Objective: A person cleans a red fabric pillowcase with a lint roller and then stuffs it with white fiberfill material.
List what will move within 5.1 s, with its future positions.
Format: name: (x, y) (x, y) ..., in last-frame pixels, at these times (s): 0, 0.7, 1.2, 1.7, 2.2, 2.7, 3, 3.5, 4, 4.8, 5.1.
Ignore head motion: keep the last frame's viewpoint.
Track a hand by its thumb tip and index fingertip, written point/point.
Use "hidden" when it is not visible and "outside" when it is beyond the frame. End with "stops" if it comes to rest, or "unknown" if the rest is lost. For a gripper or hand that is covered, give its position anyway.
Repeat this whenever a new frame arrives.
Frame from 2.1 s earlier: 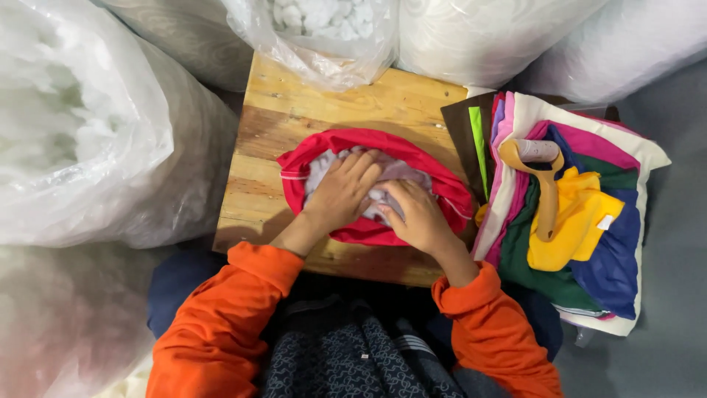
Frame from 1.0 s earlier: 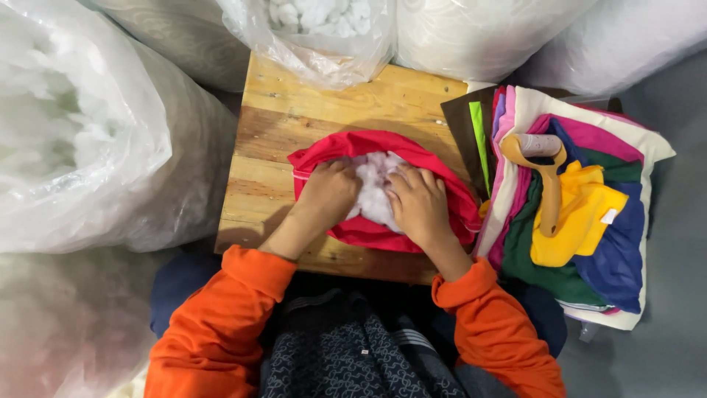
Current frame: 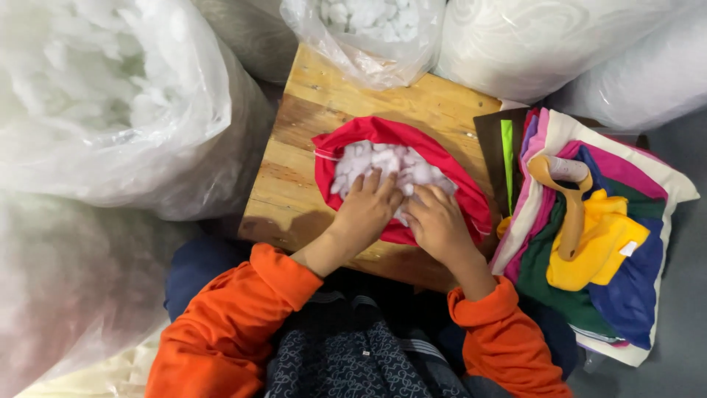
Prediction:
clump of white fiberfill: hidden hidden hidden (188, 61) (319, 125) (414, 178) (410, 166) (407, 168) hidden hidden hidden
left hand: (385, 207)/(397, 192) (341, 155)/(341, 151) (106, 63)/(80, 7) (206, 89)/(150, 17) (349, 145)/(265, 9) (385, 170)/(405, 162) (380, 175)/(389, 152) (375, 163)/(388, 146) (385, 194)/(395, 172) (357, 185)/(364, 178) (377, 185)/(386, 177)
right hand: (404, 217)/(405, 208) (364, 190)/(358, 180) (139, 39)/(89, 9) (180, 72)/(165, 66) (337, 155)/(294, 98) (440, 190)/(429, 182) (411, 193)/(418, 156) (430, 182)/(430, 177) (402, 203)/(403, 182) (399, 202)/(386, 196) (402, 208)/(394, 186)

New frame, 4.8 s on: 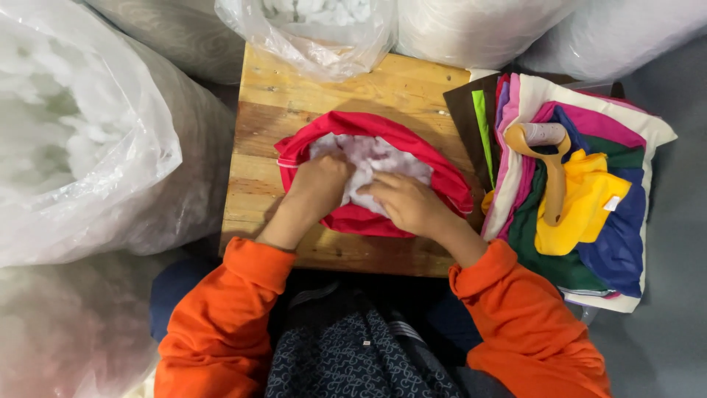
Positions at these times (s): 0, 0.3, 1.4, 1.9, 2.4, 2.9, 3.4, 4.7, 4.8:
red fabric pillowcase: (373, 175) (375, 173) (373, 170) (383, 184) (379, 189) stops
left hand: (333, 184)/(340, 175) (354, 180)/(363, 170) (353, 177)/(365, 159) (333, 199)/(325, 182) (374, 199)/(372, 185) (350, 183)/(351, 185) (318, 193)/(319, 181) (341, 182)/(355, 159) (354, 186)/(369, 167)
right hand: (377, 199)/(363, 193) (382, 201)/(371, 180) (397, 200)/(381, 168) (425, 181)/(430, 181) (394, 207)/(401, 201) (399, 202)/(394, 197) (372, 208)/(363, 185) (389, 217)/(376, 186) (390, 198)/(385, 184)

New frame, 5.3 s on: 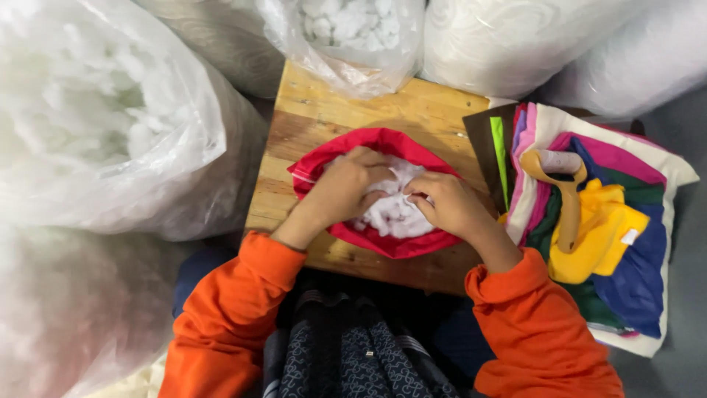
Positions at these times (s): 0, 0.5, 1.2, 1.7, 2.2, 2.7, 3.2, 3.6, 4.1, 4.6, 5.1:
clump of white fiberfill: hidden hidden (90, 53) (146, 83) (142, 94) (125, 77) (54, 68) (180, 2) (445, 162) (409, 182) (389, 167)
left hand: (385, 196)/(393, 178) (299, 123)/(302, 111) (108, 120)/outside (166, 120)/(90, 65) (107, 135)/(19, 10) (100, 110)/(64, 113) (12, 127)/outside outside (177, 95)/(53, 29) (439, 195)/(431, 154) (386, 171)/(384, 156)
right hand: (409, 200)/(403, 193) (366, 184)/(357, 170) (122, 70)/(46, 10) (146, 90)/(131, 95) (150, 94)/(116, 105) (146, 89)/(75, 14) (38, 62)/(30, 29) outside (440, 147)/(450, 145) (385, 197)/(425, 176) (416, 192)/(413, 186)

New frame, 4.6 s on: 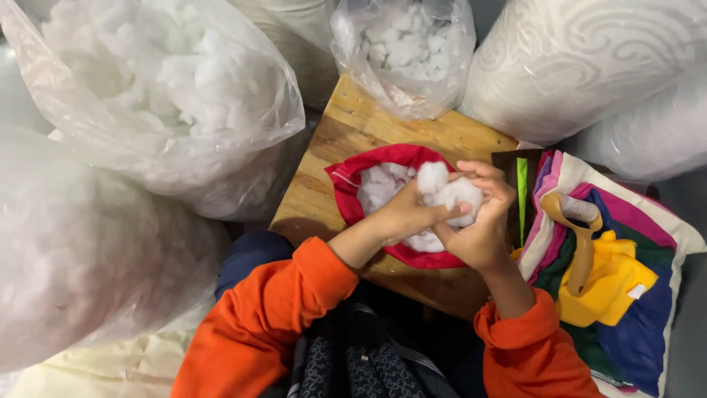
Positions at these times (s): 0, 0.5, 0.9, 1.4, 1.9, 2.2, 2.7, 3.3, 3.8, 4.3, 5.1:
clump of white fiberfill: (451, 195) (427, 181) (380, 141) (422, 183) (403, 181) (374, 142) (421, 183) (374, 142) (425, 203) hidden hidden
left hand: (478, 209)/(474, 173) (424, 184)/(424, 171) (405, 146)/(387, 130) (424, 195)/(430, 173) (427, 174)/(434, 171) (404, 143)/(396, 129) (446, 195)/(438, 173) (409, 152)/(403, 139) (417, 212)/(437, 163) (418, 209)/(446, 183) (400, 230)/(419, 189)
right hand: (431, 202)/(476, 186) (452, 207)/(452, 200) (441, 215)/(441, 191) (440, 211)/(437, 199) (463, 194)/(463, 189) (474, 196)/(472, 180) (423, 208)/(436, 183) (428, 193)/(434, 176) (427, 202)/(427, 184) (456, 214)/(456, 196) (428, 233)/(428, 196)

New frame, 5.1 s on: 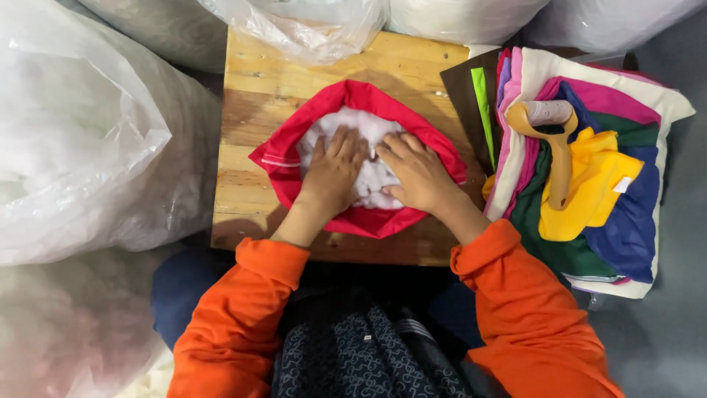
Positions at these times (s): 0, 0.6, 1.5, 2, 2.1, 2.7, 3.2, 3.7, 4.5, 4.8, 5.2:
red fabric pillowcase: (359, 160) (363, 174) (364, 163) (378, 151) (378, 165) (374, 166) (373, 174) (359, 142) (366, 156) (361, 167) (371, 190)
left hand: (356, 197)/(364, 146) (335, 185)/(338, 136) (297, 165)/(265, 95) (287, 110)/(253, 70) (308, 132)/(271, 71) (301, 198)/(296, 129) (300, 191)/(313, 136) (277, 162)/(273, 116) (287, 162)/(275, 104) (347, 177)/(359, 160) (332, 227)/(338, 182)
right hand: (388, 192)/(377, 150) (391, 207)/(379, 152) (453, 160)/(474, 156) (448, 139)/(460, 116) (456, 145)/(473, 130) (466, 152)/(473, 157) (389, 223)/(371, 163) (429, 210)/(420, 152) (459, 187)/(447, 195) (381, 189)/(358, 185) (415, 231)/(401, 175)

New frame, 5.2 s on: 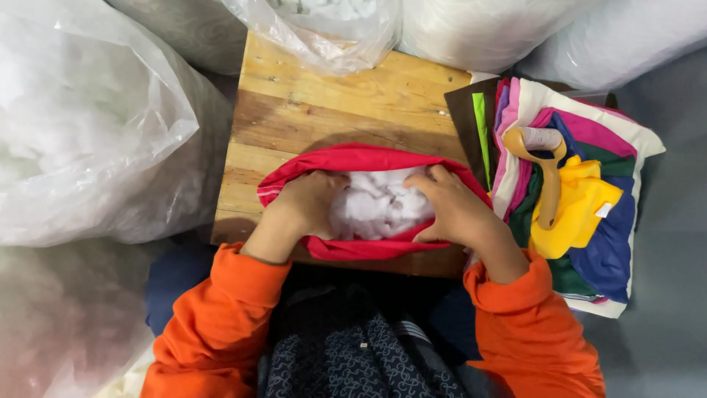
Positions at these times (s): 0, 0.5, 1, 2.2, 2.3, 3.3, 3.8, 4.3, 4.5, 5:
red fabric pillowcase: (373, 202) (369, 195) (368, 179) stops
clump of white fiberfill: hidden hidden hidden (31, 115) (101, 126) (387, 193) (369, 186) (273, 145) (308, 160) (290, 137)
left hand: (338, 234)/(345, 191) (340, 200)/(340, 154) (285, 154)/(285, 130) (55, 176)/outside (122, 188)/(59, 144) (388, 277)/(384, 142) (367, 206)/(366, 169) (295, 147)/(291, 125) (325, 158)/(319, 129) (305, 134)/(290, 111)
right hand: (418, 243)/(407, 188) (383, 226)/(373, 179) (365, 194)/(359, 176) (75, 150)/(34, 127) (146, 156)/(118, 135) (381, 196)/(380, 177) (388, 194)/(387, 174) (391, 206)/(393, 152) (382, 209)/(389, 149) (428, 169)/(448, 143)

